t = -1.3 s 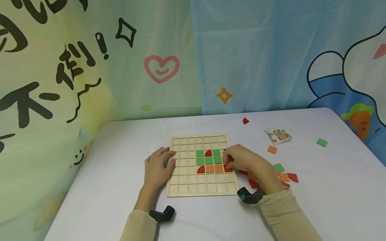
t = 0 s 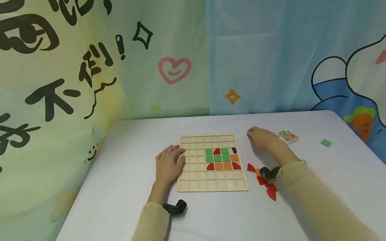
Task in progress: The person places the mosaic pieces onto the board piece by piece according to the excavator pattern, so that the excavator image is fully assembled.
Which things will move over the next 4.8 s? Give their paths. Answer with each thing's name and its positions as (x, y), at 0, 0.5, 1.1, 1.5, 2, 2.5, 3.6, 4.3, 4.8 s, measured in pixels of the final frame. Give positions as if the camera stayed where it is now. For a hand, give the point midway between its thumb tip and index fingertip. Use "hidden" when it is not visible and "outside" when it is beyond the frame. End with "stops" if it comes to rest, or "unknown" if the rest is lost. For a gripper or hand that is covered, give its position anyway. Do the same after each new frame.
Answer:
red quarter-circle tile: hidden (249, 142) (249, 142) (249, 142) (251, 145) (252, 150) (246, 152) (238, 172) (237, 174)
right hand: (252, 135) (251, 144) (250, 142) (249, 143) (255, 141) (255, 147) (246, 150) (243, 167) (242, 169)

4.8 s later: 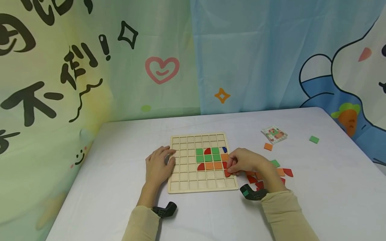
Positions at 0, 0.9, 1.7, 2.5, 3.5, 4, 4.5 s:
orange square tile: (250, 173) (250, 173) (250, 173) (251, 171) (250, 166) (246, 160) (230, 160)
right hand: (232, 169) (232, 169) (239, 160) (249, 167) (252, 165) (247, 159) (234, 157)

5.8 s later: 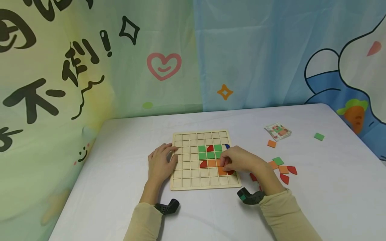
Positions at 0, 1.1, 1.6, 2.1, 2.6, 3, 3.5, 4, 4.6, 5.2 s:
orange square tile: (264, 173) (264, 173) (264, 173) (264, 173) (264, 173) (255, 164) (251, 155) (245, 153) (244, 152) (239, 151)
right hand: (226, 167) (226, 167) (226, 168) (239, 159) (259, 167) (255, 159) (252, 155) (248, 153) (246, 152) (242, 149)

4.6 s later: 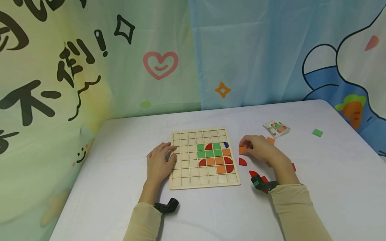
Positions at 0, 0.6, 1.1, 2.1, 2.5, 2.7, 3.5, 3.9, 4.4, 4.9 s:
orange square tile: (242, 150) (237, 149) (226, 153) (212, 165) (212, 168) stops
right hand: (245, 149) (241, 147) (230, 150) (217, 161) (217, 164) (217, 165) stops

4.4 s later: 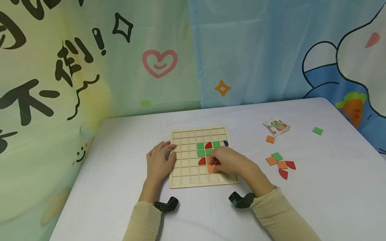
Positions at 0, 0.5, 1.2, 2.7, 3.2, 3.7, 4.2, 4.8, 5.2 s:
red quarter-circle tile: hidden hidden (242, 160) (243, 152) (243, 153) (243, 143) (223, 145) (203, 162) (204, 168)
right hand: (216, 167) (217, 167) (243, 154) (243, 153) (244, 154) (241, 145) (221, 148) (206, 161) (205, 164)

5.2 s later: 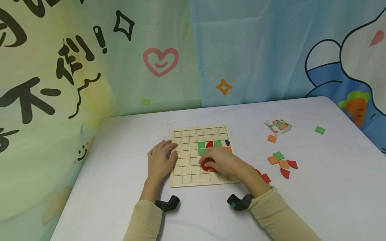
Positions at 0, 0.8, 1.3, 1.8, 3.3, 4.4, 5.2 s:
orange square tile: (272, 139) (272, 139) (272, 139) (272, 139) (269, 137) (242, 140) (228, 135)
right hand: (206, 163) (207, 166) (209, 166) (210, 167) (266, 137) (244, 140) (231, 134)

